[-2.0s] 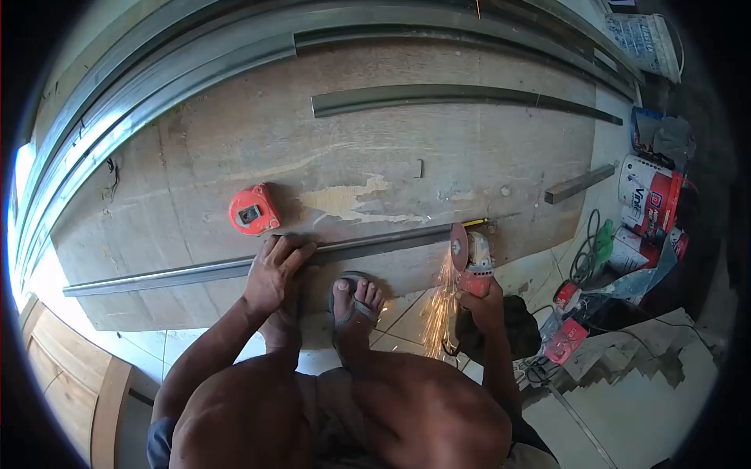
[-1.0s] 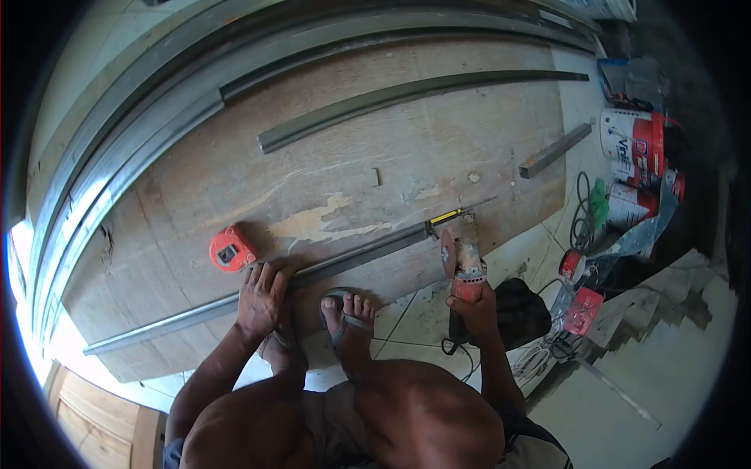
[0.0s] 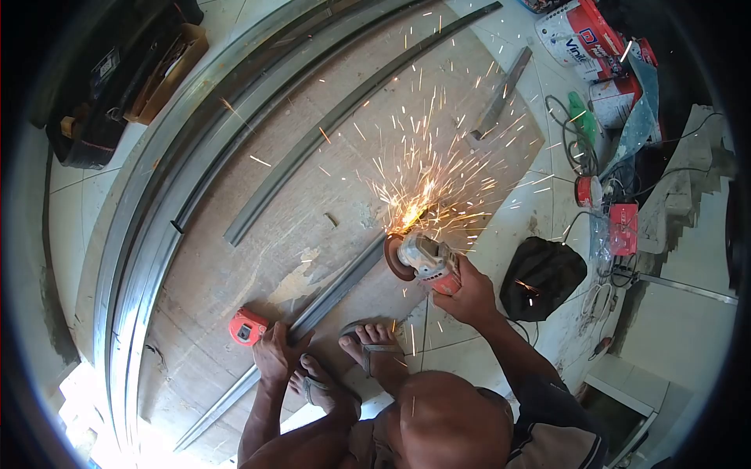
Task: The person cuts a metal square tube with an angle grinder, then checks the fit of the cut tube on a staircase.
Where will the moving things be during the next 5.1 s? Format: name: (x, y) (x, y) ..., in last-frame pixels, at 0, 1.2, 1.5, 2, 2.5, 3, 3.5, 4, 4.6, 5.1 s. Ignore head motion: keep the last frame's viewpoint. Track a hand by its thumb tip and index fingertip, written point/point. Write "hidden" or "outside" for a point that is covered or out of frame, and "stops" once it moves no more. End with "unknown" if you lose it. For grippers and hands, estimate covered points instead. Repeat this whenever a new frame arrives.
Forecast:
red angle grinder: (437, 270) (430, 265) (434, 271) (435, 282) (441, 287) (435, 279) (450, 290) (440, 277) (434, 272) (450, 284)
right hand: (435, 292)/(451, 257) (431, 291)/(449, 261) (433, 298)/(450, 267) (430, 306)/(448, 279) (437, 310)/(456, 282) (430, 304)/(449, 278) (445, 314)/(464, 288) (439, 301)/(457, 269) (435, 297)/(452, 268) (447, 307)/(464, 282)

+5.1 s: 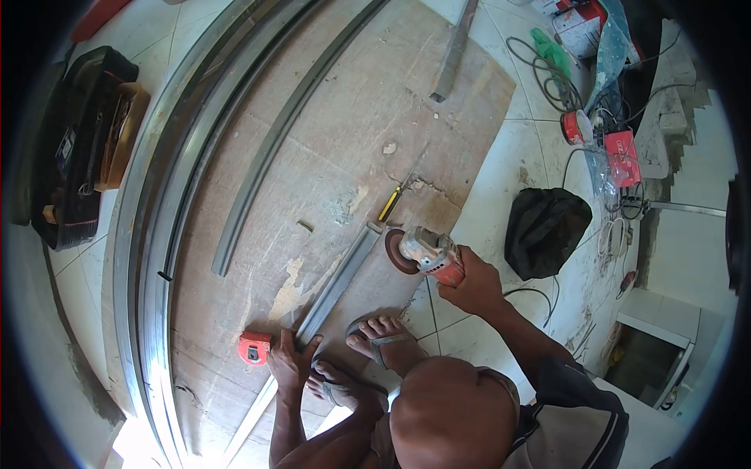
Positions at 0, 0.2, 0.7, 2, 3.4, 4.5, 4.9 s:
red angle grinder: (441, 261) (435, 258) (423, 251) (418, 246) (352, 272) (451, 223) (445, 226)
left hand: (322, 339)/(295, 341) (322, 338)/(295, 341) (321, 338)/(296, 341) (322, 338)/(296, 337) (382, 333)/(356, 317) (255, 352)/(245, 347) (227, 350)/(214, 346)
right hand: (443, 286)/(456, 256) (439, 282)/(453, 251) (429, 276)/(443, 246) (425, 272)/(440, 244) (373, 249)/(335, 267) (440, 227)/(440, 226) (435, 232)/(434, 229)

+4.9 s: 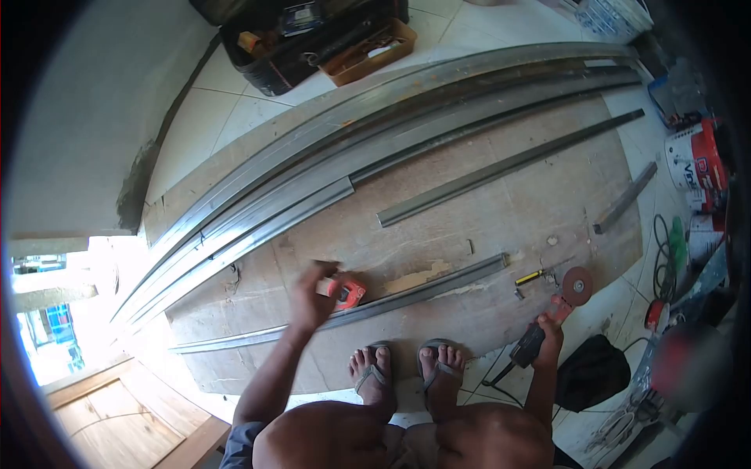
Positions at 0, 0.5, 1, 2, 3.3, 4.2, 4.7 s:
red angle grinder: (552, 318) (507, 291) (514, 306) (550, 324) (557, 318) (553, 335) (551, 339)
long metal square tube: (516, 162) (516, 162) (516, 162) (516, 162) (370, 250) (420, 318) (429, 318)
left hand: (344, 280)/(337, 267) (486, 364)/(478, 329) (491, 370)/(488, 334) (506, 366)/(522, 325) (370, 262)/(365, 232) (415, 327)/(413, 313) (429, 326)/(422, 314)
right hand: (543, 318)/(542, 316) (491, 303)/(497, 288) (523, 318)/(502, 300) (562, 311)/(545, 302) (559, 316)/(552, 311) (541, 344)/(545, 333) (539, 347)/(544, 336)

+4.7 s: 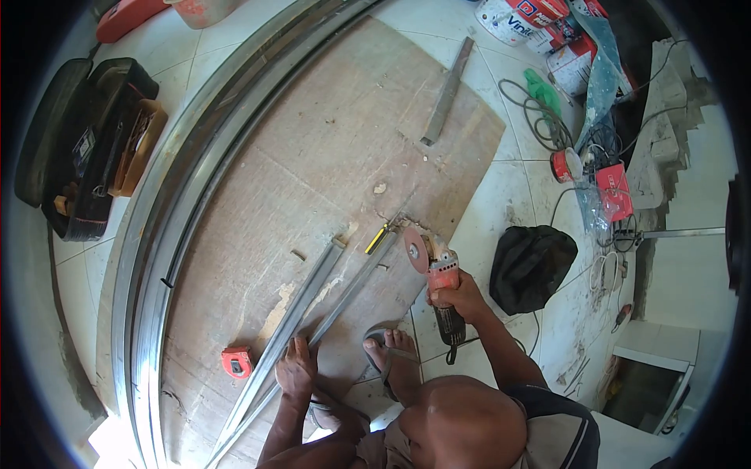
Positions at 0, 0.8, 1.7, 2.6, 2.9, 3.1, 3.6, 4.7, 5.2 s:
red angle grinder: (442, 279) (436, 278) (435, 274) (434, 264) (434, 259) stops
right hand: (434, 296)/(434, 280) (427, 291)/(428, 278) (426, 286)/(426, 272) (426, 279)/(424, 262) (425, 274)/(424, 258) (423, 274)/(423, 257) (420, 272)/(421, 256) (416, 269)/(417, 251) (419, 277)/(419, 260)

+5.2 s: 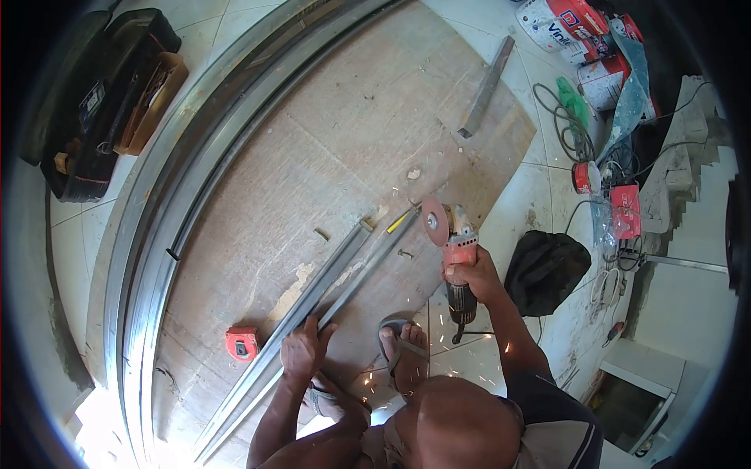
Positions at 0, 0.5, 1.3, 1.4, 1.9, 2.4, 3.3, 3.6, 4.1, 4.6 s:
red angle grinder: (460, 254) (474, 267) (404, 243) (400, 240) (400, 237) (405, 242) (403, 249) (400, 250) stops
long metal square tube: (322, 324) (297, 340) (262, 367) (262, 367) (263, 367) (261, 370) stops
left hand: (334, 329)/(315, 329) (312, 351)/(290, 335) (264, 369)/(267, 378) stops
right hand: (448, 270)/(448, 253) (467, 284)/(463, 264) (422, 266)/(388, 241) (419, 263)/(380, 235) (418, 260)/(384, 234) (419, 268)/(396, 246) (414, 273)/(395, 249) (410, 276)/(391, 250) stops

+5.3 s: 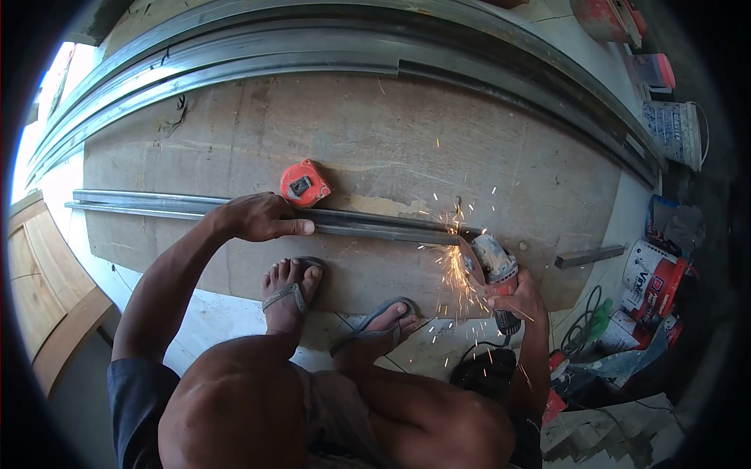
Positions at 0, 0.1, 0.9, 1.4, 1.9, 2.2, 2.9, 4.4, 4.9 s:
red angle grinder: (500, 279) (500, 279) (502, 279) (502, 276) (513, 323) (503, 317) (506, 302) (507, 298) (509, 296)
long metal square tube: (287, 225) (287, 225) (287, 223) (286, 225) (325, 240) (345, 238) (337, 237) (322, 235) (321, 235)
left hand: (314, 228)/(284, 233) (314, 227)/(283, 232) (316, 227)/(283, 232) (316, 228)/(285, 233) (356, 267)/(330, 236) (361, 257)/(336, 234) stops
right hand: (492, 301)/(492, 271) (492, 302)/(490, 271) (493, 302)/(494, 266) (493, 298)/(494, 261) (504, 336)/(505, 313) (489, 329)/(497, 307) (491, 315)/(497, 296) stops

